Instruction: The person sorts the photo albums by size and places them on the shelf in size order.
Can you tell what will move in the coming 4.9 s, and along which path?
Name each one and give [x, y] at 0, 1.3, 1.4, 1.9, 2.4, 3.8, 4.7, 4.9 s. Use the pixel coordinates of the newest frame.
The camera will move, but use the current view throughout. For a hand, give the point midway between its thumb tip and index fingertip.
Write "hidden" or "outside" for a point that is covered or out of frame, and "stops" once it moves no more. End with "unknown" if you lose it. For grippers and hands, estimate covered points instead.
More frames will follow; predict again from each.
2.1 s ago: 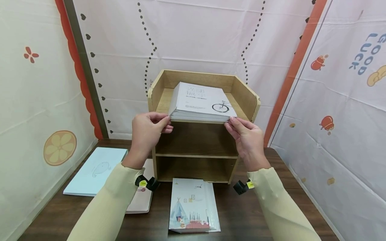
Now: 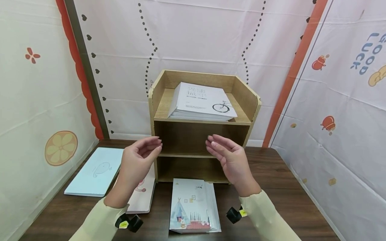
left hand: [157, 144] [141, 173] [140, 174] [133, 182] [129, 188] [117, 188] [113, 186] [113, 187]
right hand: [211, 139] [186, 175] [184, 176] [182, 181] [175, 183] [159, 190] [151, 189] [149, 189]

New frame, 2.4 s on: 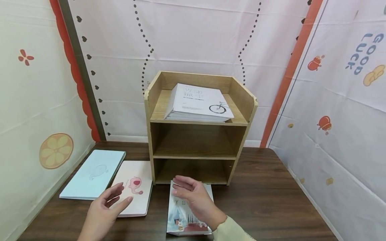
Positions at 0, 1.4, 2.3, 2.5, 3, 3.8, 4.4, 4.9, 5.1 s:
left hand: [125, 190] [113, 191] [109, 189] stops
right hand: [172, 185] [156, 192] [148, 191] [146, 192] [144, 192] stops

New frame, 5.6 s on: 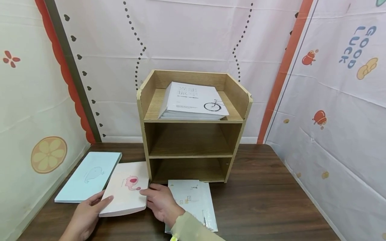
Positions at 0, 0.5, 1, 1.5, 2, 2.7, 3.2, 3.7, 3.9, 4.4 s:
stack of pink elephant-cover photo albums: [127, 187] [126, 186] [126, 185] [126, 186] [126, 187] [123, 190] [121, 191] [120, 196] [119, 197] [117, 199]
left hand: [106, 193] [105, 191] [105, 192] [105, 194] [105, 195] [102, 200] [98, 203] [96, 208] [95, 208] [92, 213]
right hand: [141, 190] [139, 187] [138, 187] [138, 189] [137, 189] [135, 192] [135, 195] [135, 199] [135, 201] [135, 203]

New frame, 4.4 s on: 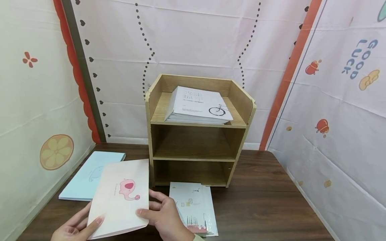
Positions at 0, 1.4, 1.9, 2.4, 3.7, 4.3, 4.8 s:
stack of pink elephant-cover photo albums: [121, 197] [117, 201] [118, 200] [127, 196] [145, 191] [152, 190] [158, 190]
right hand: [138, 202] [136, 209] [137, 208] [145, 204] [163, 201] [172, 200] [177, 200]

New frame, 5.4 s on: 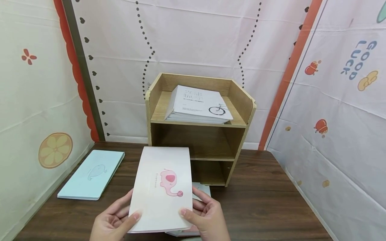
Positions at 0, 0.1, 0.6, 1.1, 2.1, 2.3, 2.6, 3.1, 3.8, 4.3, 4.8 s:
stack of pink elephant-cover photo albums: [163, 187] [164, 188] [168, 186] [171, 186] [172, 182] [172, 182] [171, 180] [171, 179] [171, 174] [172, 172] [172, 169]
left hand: [136, 201] [136, 201] [140, 201] [144, 200] [147, 194] [147, 193] [146, 192] [146, 190] [147, 185] [148, 181] [148, 178]
right hand: [182, 198] [183, 198] [187, 198] [190, 198] [190, 192] [189, 191] [189, 190] [188, 188] [187, 184] [187, 181] [188, 178]

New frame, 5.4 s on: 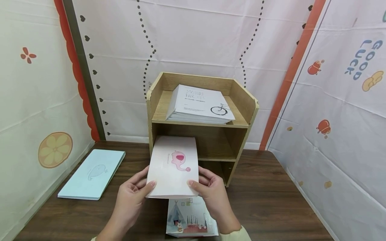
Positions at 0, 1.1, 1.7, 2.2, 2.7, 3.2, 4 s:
stack of pink elephant-cover photo albums: [174, 166] [174, 163] [174, 162] [174, 160] [174, 159] stops
left hand: [150, 174] [151, 171] [151, 169] [151, 167] [151, 166] [151, 164] [152, 162]
right hand: [189, 174] [189, 170] [189, 169] [189, 167] [189, 166] [189, 164] [189, 162]

